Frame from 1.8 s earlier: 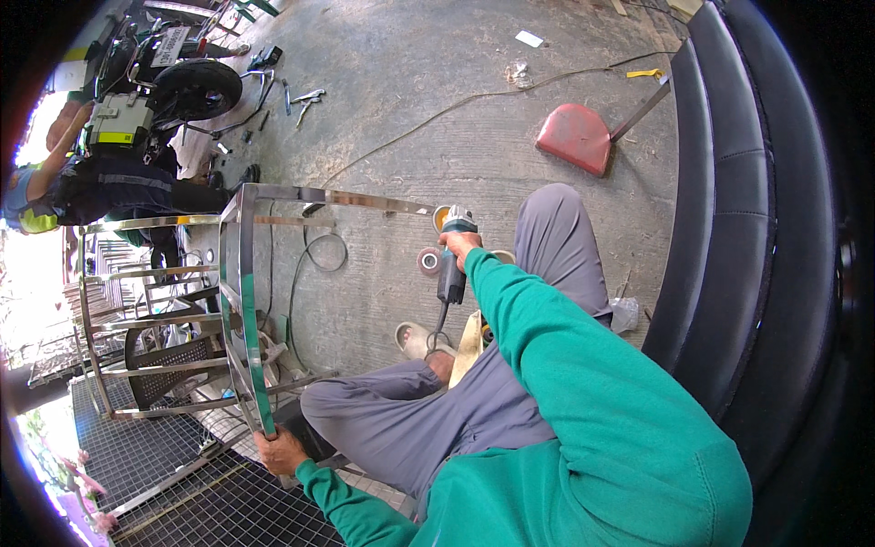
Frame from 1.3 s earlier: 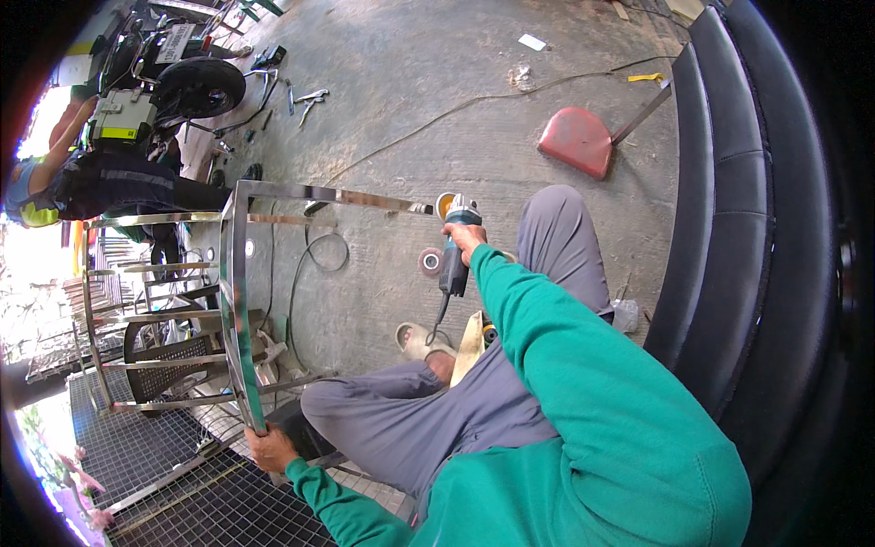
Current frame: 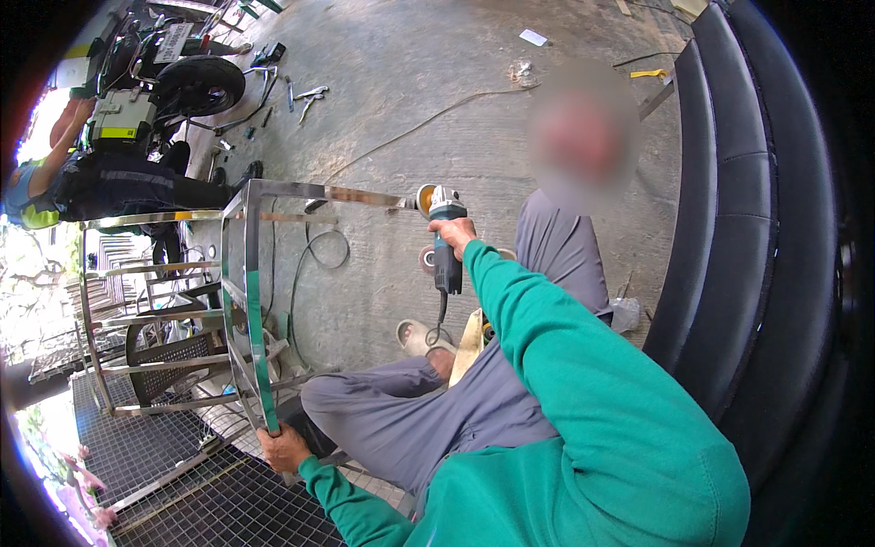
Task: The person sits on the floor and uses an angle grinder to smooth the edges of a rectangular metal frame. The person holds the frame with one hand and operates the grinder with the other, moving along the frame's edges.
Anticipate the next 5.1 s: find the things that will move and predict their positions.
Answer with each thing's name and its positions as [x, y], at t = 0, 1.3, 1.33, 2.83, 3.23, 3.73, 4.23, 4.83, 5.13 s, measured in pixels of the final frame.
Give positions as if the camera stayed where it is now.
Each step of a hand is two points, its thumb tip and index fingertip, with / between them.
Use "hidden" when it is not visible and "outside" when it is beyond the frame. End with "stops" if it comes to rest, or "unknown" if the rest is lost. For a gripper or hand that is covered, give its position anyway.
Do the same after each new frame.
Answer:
right hand: [429, 229]/[442, 229] [416, 231]/[424, 233] [414, 231]/[422, 232] [421, 231]/[443, 228] [421, 231]/[445, 226] [423, 232]/[449, 227] [421, 232]/[445, 228] [416, 231]/[428, 233] [417, 234]/[429, 237]

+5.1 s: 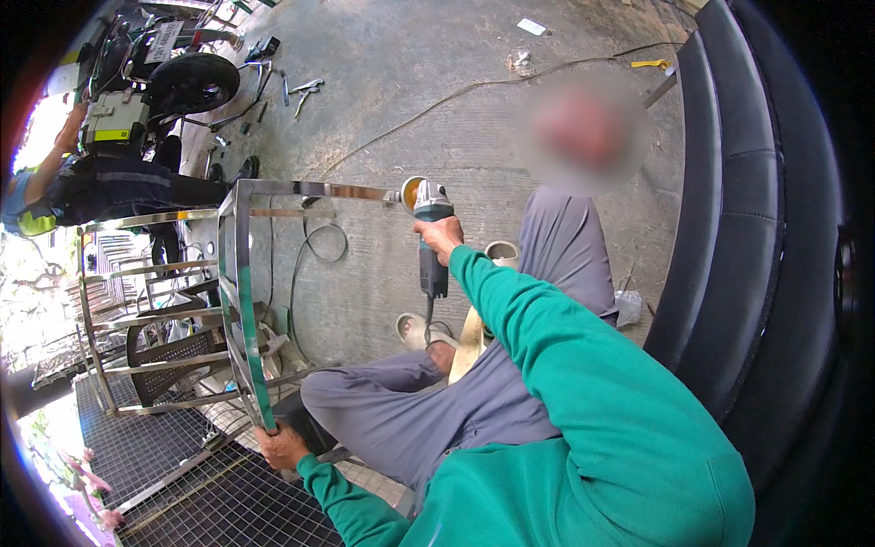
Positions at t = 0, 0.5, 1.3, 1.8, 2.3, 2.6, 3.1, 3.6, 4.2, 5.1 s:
angle grinder with yellow disc: [433, 230] [429, 233] [429, 239] [433, 240] [387, 246] [414, 244] [421, 230] [410, 223] [396, 222] [415, 229]
right hand: [415, 228]/[427, 230] [410, 230]/[421, 232] [410, 230]/[416, 233] [415, 230]/[424, 232] [369, 247]/[377, 246] [393, 241]/[404, 243] [401, 229]/[415, 231] [392, 226]/[403, 229] [379, 229]/[394, 226] [399, 229]/[412, 231]

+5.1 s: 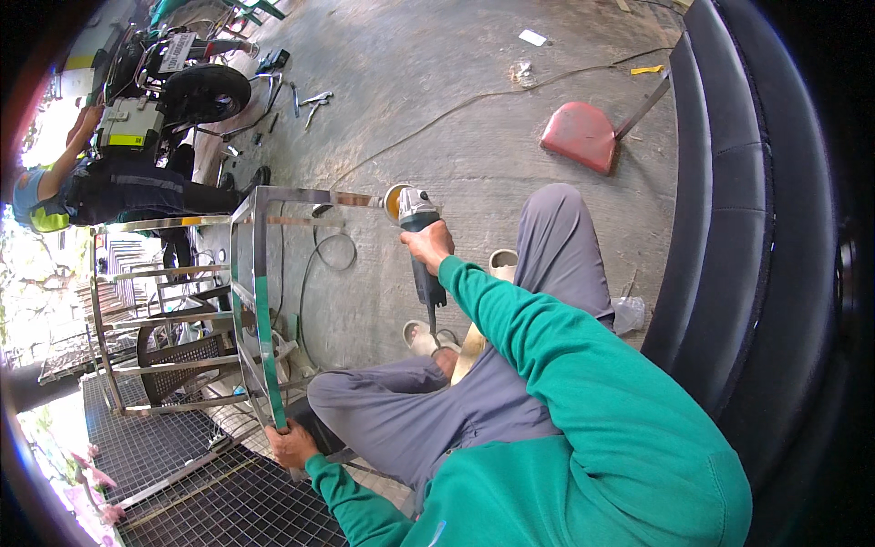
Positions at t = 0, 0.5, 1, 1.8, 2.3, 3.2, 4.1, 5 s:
angle grinder with yellow disc: [421, 237] [418, 234] [411, 232] [421, 233] [411, 229] [398, 228] [381, 221] [380, 215]
stainless steel chair frame: [261, 301] [261, 302] [260, 303] [263, 302] [267, 301] [272, 302] [291, 301] [302, 300]
left hand: [284, 422]/[281, 433] [284, 422]/[280, 434] [284, 421]/[281, 434] [288, 423]/[285, 434] [290, 424]/[285, 434] [294, 426]/[291, 435] [313, 428]/[309, 437] [324, 431]/[318, 436]
right hand: [405, 237]/[418, 239] [400, 236]/[414, 237] [394, 235]/[408, 235] [401, 235]/[417, 235] [394, 233]/[407, 235] [379, 234]/[396, 232] [364, 230]/[381, 224] [361, 226]/[377, 226]

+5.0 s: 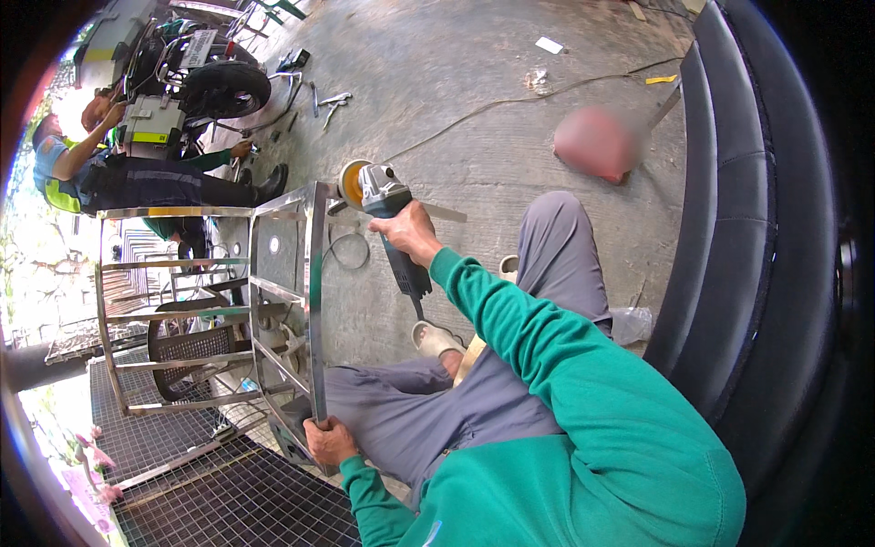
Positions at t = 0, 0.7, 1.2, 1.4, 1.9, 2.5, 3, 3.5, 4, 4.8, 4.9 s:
angle grinder with yellow disc: [391, 216] [375, 213] [367, 213] [364, 214] [346, 238] [346, 251] [385, 210] [386, 203] [409, 206] stops
stainless steel chair frame: [313, 295] [323, 300] [321, 302] [319, 302] [313, 310] [315, 298] [331, 298] stops
right hand: [373, 226]/[388, 226] [358, 230]/[376, 209] [354, 237]/[374, 203] [354, 238]/[375, 205] [349, 263]/[361, 221] [348, 276]/[357, 237] [364, 228]/[375, 210] [369, 224]/[378, 210] [392, 217]/[401, 213] stops

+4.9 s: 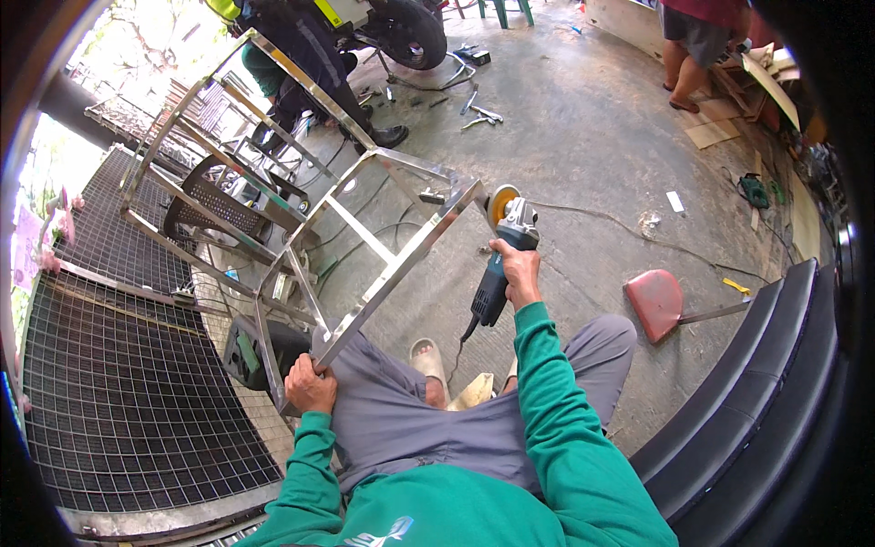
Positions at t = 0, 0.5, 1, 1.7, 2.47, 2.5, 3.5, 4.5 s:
angle grinder with yellow disc: [509, 250] [510, 254] [512, 261] [511, 270] [506, 265] [508, 266] [519, 287] [523, 306]
stainless steel chair frame: [398, 265] [391, 263] [381, 263] [374, 257] [360, 247] [359, 246] [338, 233] [347, 237]
left hand: [320, 366]/[312, 366] [316, 365]/[309, 363] [311, 365]/[304, 363] [306, 361]/[299, 360] [290, 347]/[285, 351] [289, 347]/[283, 350] [273, 332]/[264, 338] [277, 334]/[270, 340]
right hand: [493, 243]/[499, 245] [493, 244]/[499, 248] [496, 251]/[503, 257] [498, 260]/[501, 268] [491, 254]/[496, 263] [493, 256]/[498, 265] [508, 274]/[512, 282] [515, 291]/[525, 301]

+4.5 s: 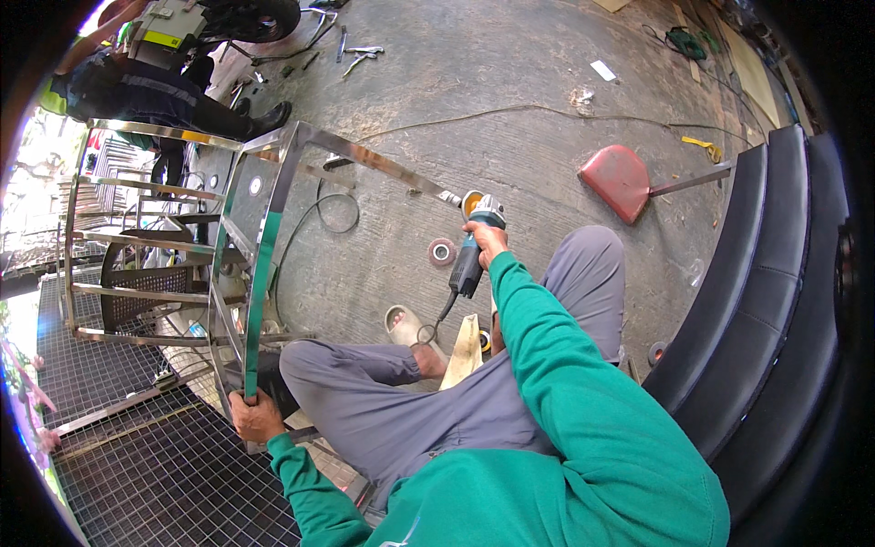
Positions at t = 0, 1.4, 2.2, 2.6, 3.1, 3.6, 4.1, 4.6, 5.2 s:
angle grinder with yellow disc: [479, 237] [416, 271] [339, 289] [300, 280] [292, 291] [308, 300] [303, 312] [292, 309] [290, 325]
stainless steel chair frame: [264, 257] [258, 275] [248, 332] [250, 323] [265, 314] [255, 294] [266, 321] [267, 323] [267, 343]
left hand: [250, 391]/[247, 400] [246, 379]/[240, 384] [255, 372]/[244, 375] [257, 379]/[249, 381] [263, 385]/[253, 389] [255, 393]/[243, 397] [269, 399]/[254, 400] [269, 403]/[259, 407] [264, 403]/[259, 405]
right hand: [463, 226]/[479, 230] [399, 274]/[405, 266] [330, 305]/[325, 269] [299, 308]/[291, 270] [303, 335]/[288, 297] [324, 343]/[304, 293] [325, 349]/[310, 303] [313, 351]/[305, 307] [313, 358]/[305, 316]

